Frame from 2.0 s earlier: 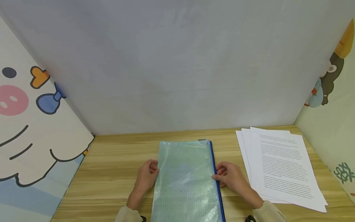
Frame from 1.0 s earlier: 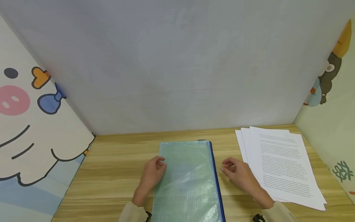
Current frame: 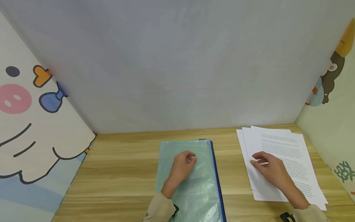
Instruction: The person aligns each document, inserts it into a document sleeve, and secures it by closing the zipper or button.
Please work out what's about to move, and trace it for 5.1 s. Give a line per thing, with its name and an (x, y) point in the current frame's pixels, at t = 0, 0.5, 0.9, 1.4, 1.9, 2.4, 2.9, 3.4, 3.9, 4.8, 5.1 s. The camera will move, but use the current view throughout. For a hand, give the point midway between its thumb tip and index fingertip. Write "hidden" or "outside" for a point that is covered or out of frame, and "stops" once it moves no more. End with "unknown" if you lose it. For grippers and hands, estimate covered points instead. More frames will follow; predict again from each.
white printed document: (284, 164) (284, 164) (284, 164) (284, 164) (284, 164) (284, 164) (280, 164) (281, 165) (282, 165) (280, 160) (280, 157)
left hand: (193, 155) (207, 156) (216, 156) (229, 157) (241, 157) (246, 157) (246, 156) (245, 158) (247, 160) (244, 155) (242, 154)
right hand: (245, 157) (261, 157) (270, 157) (283, 158) (295, 162) (299, 163) (299, 165) (301, 165) (302, 164) (298, 159) (301, 156)

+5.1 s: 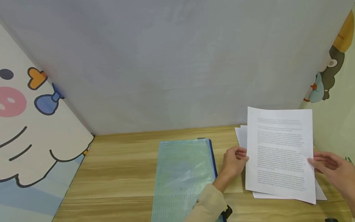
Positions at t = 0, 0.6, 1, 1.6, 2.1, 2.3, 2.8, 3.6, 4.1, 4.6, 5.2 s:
white printed document: (280, 155) (277, 149) (275, 146) (277, 150) (278, 150) (277, 149) (275, 154) (272, 167) (269, 170) stops
left hand: (241, 152) (236, 150) (232, 147) (231, 152) (231, 154) (231, 154) (230, 149) (211, 157) (209, 165) stops
right hand: (302, 154) (300, 155) (297, 157) (297, 159) (298, 154) (298, 156) (298, 153) (293, 163) (291, 166) stops

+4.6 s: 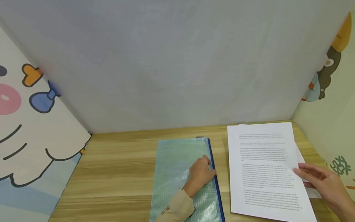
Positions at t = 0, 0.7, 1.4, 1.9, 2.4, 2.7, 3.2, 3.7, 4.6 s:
white printed document: (265, 170) (264, 169) (261, 166) (255, 166) (247, 169) (244, 171) (241, 173) (236, 174) (224, 173)
left hand: (208, 164) (207, 162) (205, 161) (203, 159) (202, 159) (202, 159) (203, 159) stops
right hand: (286, 165) (285, 165) (282, 160) (277, 160) (269, 161) (265, 162) (262, 163) (256, 162) (245, 161)

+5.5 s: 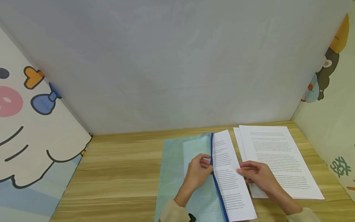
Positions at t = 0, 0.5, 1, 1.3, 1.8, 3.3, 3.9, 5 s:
white printed document: (214, 175) (207, 174) (202, 175) (200, 175) (196, 176) (191, 177) stops
left hand: (207, 160) (207, 159) (207, 159) (207, 158) (207, 158) (207, 158) (209, 161) (215, 158)
right hand: (233, 164) (226, 164) (221, 164) (218, 164) (214, 165) (211, 169) (220, 164) (230, 161)

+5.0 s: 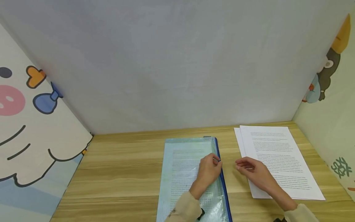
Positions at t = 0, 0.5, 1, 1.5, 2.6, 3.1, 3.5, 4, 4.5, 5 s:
left hand: (215, 158) (221, 156) (228, 156) (236, 157) (245, 158) unknown
right hand: (231, 161) (241, 157) (252, 155) (263, 155) (283, 155) (288, 156) (292, 156) (295, 158) (298, 158) (299, 154)

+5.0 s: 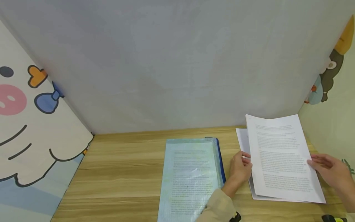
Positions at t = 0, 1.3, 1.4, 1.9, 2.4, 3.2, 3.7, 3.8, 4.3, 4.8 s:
white printed document: (280, 158) (283, 145) (284, 145) (287, 145) (288, 149) (284, 151) (281, 156) (281, 156) (278, 160) (277, 164)
left hand: (244, 158) (239, 153) (239, 153) (237, 155) (236, 157) (238, 151) (237, 148) (236, 148) (230, 148) (217, 156)
right hand: (301, 155) (303, 154) (302, 155) (305, 159) (305, 161) (306, 158) (303, 156) (303, 156) (301, 160) (299, 164)

